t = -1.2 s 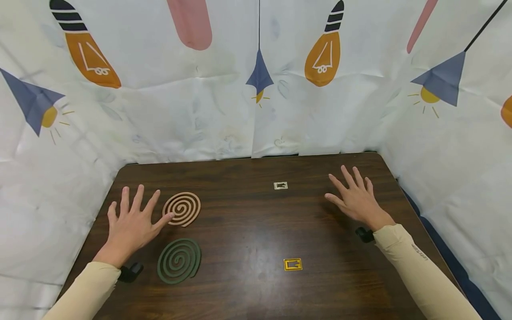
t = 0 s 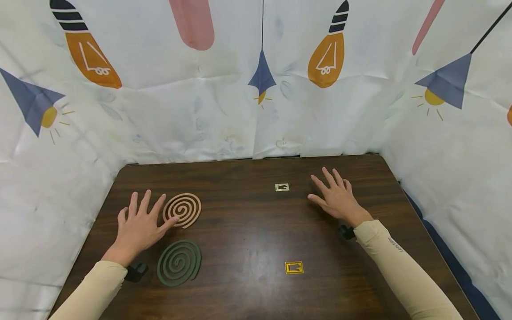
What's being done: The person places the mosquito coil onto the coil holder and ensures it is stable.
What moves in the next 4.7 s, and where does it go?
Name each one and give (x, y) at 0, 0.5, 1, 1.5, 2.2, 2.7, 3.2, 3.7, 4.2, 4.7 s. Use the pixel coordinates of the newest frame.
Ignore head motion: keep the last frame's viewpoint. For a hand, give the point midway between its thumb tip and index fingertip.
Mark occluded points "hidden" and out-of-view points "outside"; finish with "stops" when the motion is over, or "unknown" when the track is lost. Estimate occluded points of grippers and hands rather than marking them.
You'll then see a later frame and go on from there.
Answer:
right hand: (305, 187) (297, 188) (293, 189) (290, 189) (285, 192) (282, 196) stops

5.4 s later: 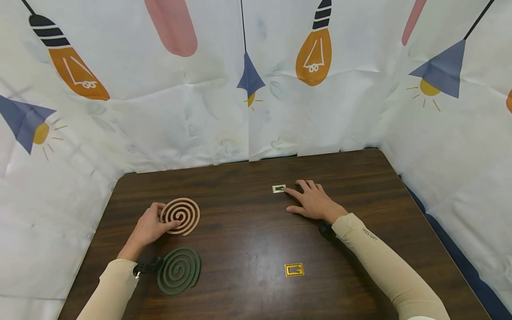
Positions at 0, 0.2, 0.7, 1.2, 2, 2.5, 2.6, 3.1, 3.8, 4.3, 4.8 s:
tan spiral mosquito coil: (180, 216) (179, 215) (178, 214) (178, 213) (181, 212) (183, 211) (184, 211) (191, 209) (197, 208) (202, 205) (206, 204)
left hand: (161, 217) (160, 216) (159, 212) (159, 209) (162, 206) (165, 206) (165, 206) (172, 204) (179, 202) (184, 200) (189, 198)

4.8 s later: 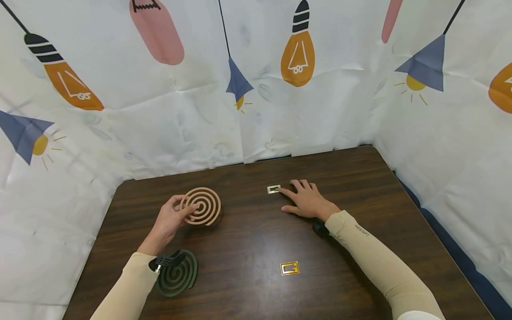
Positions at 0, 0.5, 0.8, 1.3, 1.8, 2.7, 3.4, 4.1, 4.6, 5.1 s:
tan spiral mosquito coil: (201, 206) (205, 205) (206, 204) (209, 202) (216, 202) (224, 199) (228, 196) (232, 194) (234, 193) (236, 192)
left hand: (183, 201) (187, 200) (189, 199) (192, 198) (199, 198) (208, 196) (212, 193) (216, 190) stops

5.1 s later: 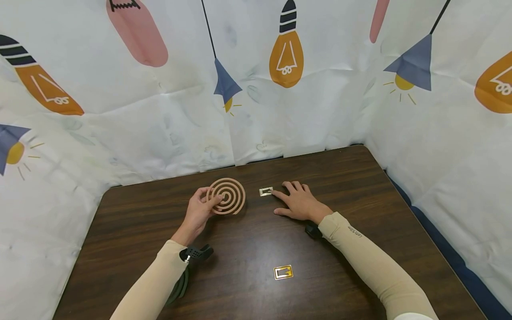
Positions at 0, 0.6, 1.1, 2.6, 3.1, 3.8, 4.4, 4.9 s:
tan spiral mosquito coil: (226, 196) (228, 196) (229, 195) (234, 192) (235, 191) (238, 191) (240, 190) (243, 189)
left hand: (209, 193) (211, 193) (212, 192) (217, 189) (219, 188) (222, 188) (224, 187) (226, 185)

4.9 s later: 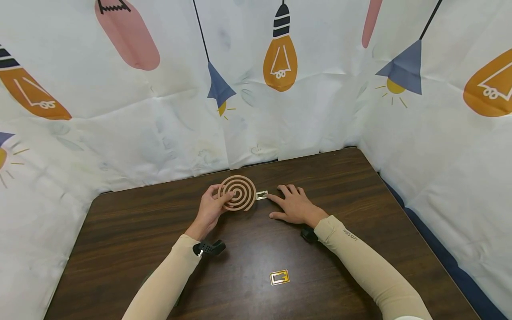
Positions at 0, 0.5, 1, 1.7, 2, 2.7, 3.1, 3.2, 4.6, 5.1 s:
tan spiral mosquito coil: (238, 193) (241, 192) (244, 191) (246, 189) (249, 190) (253, 190) (255, 190) stops
left hand: (221, 190) (225, 189) (229, 189) (231, 187) (233, 188) (238, 189) (240, 189) (240, 189) (244, 188) (244, 189)

